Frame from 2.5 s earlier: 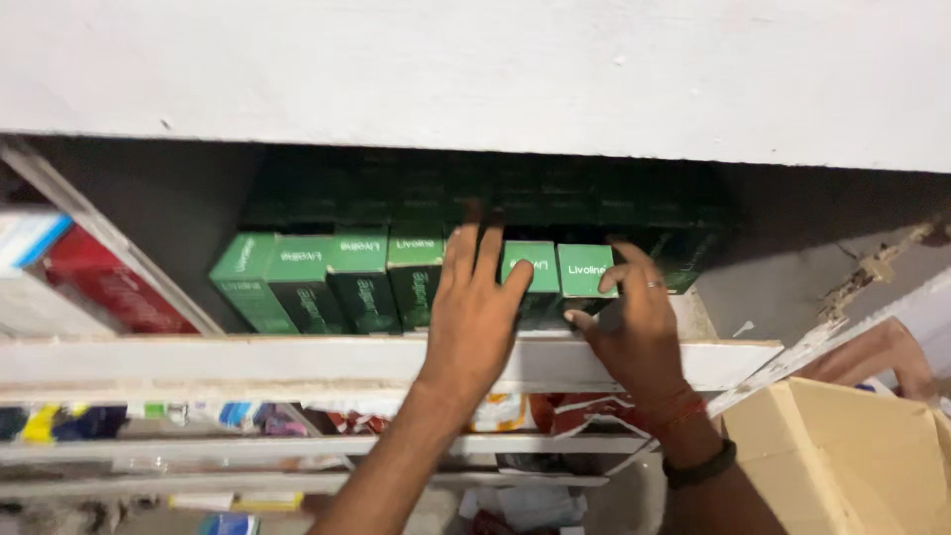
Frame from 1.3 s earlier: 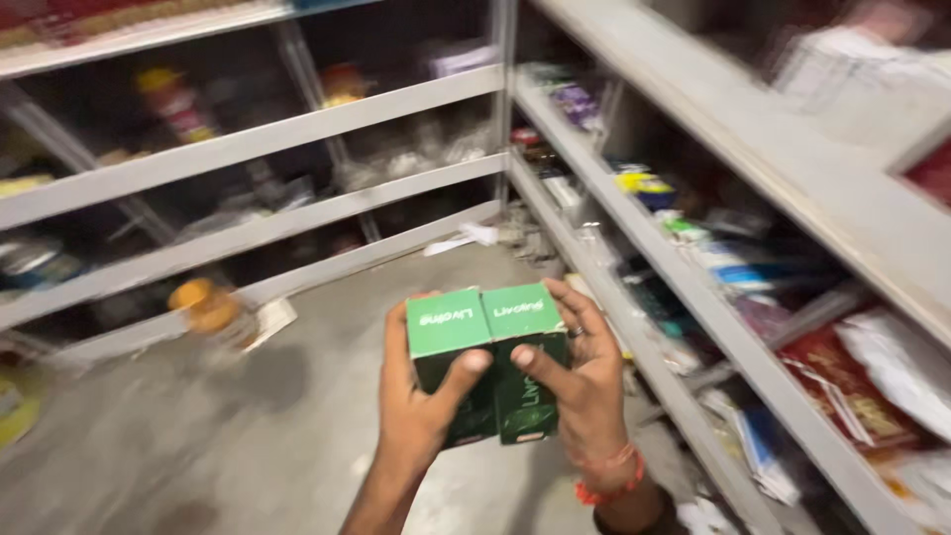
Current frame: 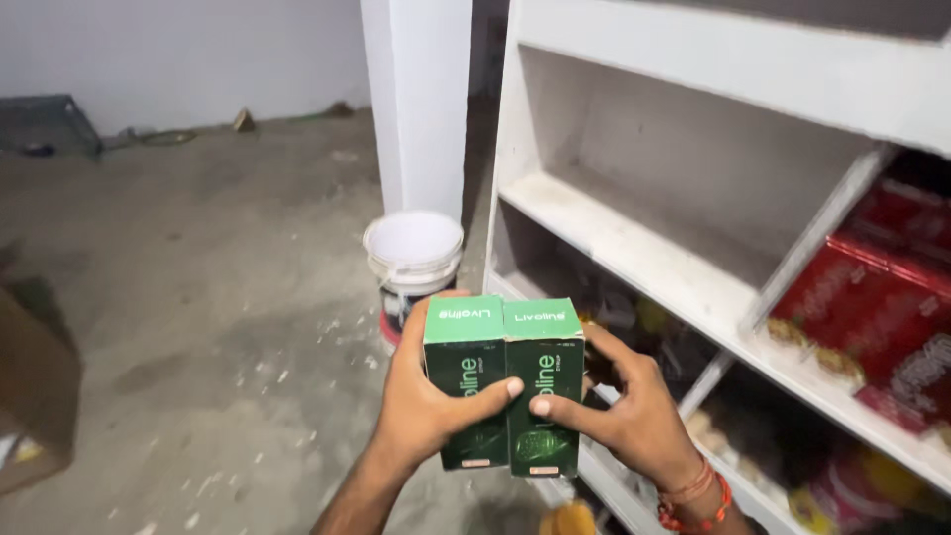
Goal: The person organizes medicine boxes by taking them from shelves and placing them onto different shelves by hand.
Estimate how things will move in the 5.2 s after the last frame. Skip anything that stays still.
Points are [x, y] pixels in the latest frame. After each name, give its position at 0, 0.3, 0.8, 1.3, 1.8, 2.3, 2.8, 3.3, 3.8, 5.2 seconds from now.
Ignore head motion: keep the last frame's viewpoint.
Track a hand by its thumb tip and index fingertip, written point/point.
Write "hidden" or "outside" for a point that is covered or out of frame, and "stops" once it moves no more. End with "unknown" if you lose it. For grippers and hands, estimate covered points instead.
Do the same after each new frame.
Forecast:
green Livoline medicine box: [544, 386] [502, 162] outside [512, 19] outside outside stops
green Livoline medicine box: [467, 382] [434, 162] [378, 70] [392, 19] outside outside [511, 30] hidden hidden hidden
left hand: [512, 379]/[470, 292] [459, 153]/[422, 90] [402, 36]/outside outside outside outside [450, 121]/[456, 114] [539, 284]/[550, 286] outside unknown
right hand: [540, 398]/[549, 326] [493, 171]/[513, 124] outside [498, 14]/outside outside outside [485, 21]/outside [560, 274]/[570, 276] outside unknown

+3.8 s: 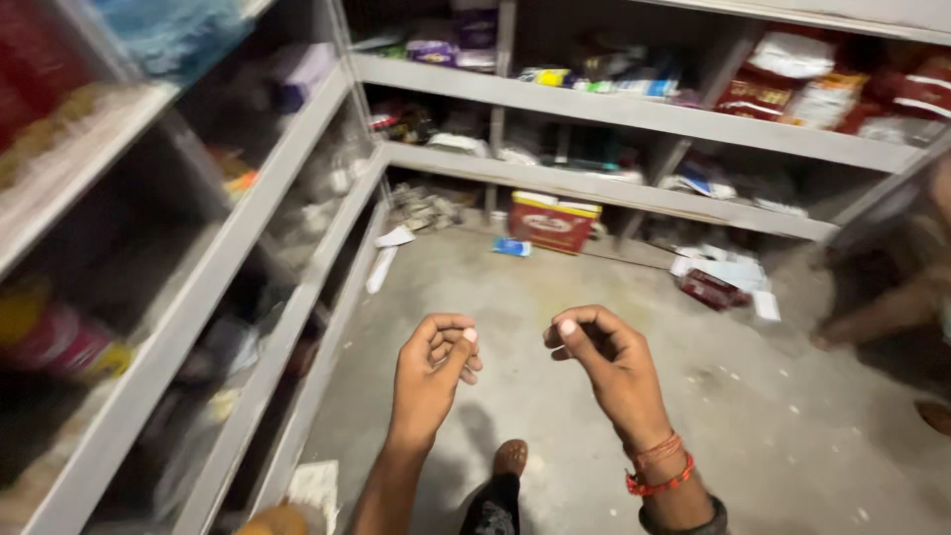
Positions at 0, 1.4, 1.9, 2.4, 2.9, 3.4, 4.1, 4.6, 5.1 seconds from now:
green Livoline medicine box: hidden outside outside outside outside [841, 80] [630, 321] outside hidden
green Livoline medicine box: hidden outside outside outside outside [818, 115] [667, 383] outside hidden
left hand: [469, 334]/[472, 324] outside outside outside outside [809, 81]/[744, 84] [660, 346]/[614, 402] outside unknown
right hand: [567, 325]/[556, 326] outside outside outside outside [860, 17]/[784, 43] [617, 307]/[573, 334] outside unknown

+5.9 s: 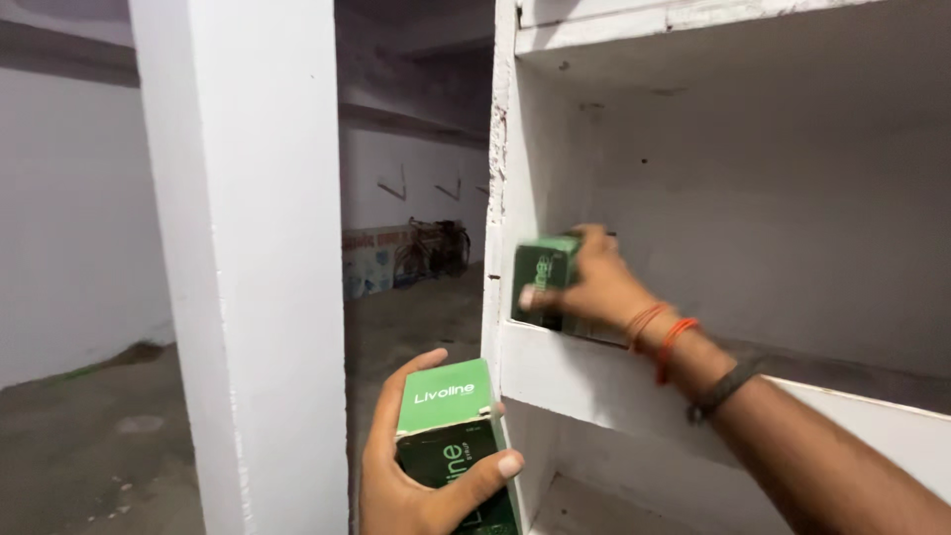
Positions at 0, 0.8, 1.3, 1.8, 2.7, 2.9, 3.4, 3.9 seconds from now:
green Livoline medicine box: [544, 279] [579, 231] [579, 231] [579, 231] hidden hidden hidden hidden
green Livoline medicine box: [455, 453] [816, 231] outside [746, 295] hidden hidden hidden hidden
left hand: [511, 455]/[449, 348] [647, 210]/[601, 147] outside/[659, 526] outside/[662, 534] unknown
right hand: [527, 284]/[586, 229] [783, 255]/[861, 181] [942, 450]/outside [845, 313]/[879, 305] unknown

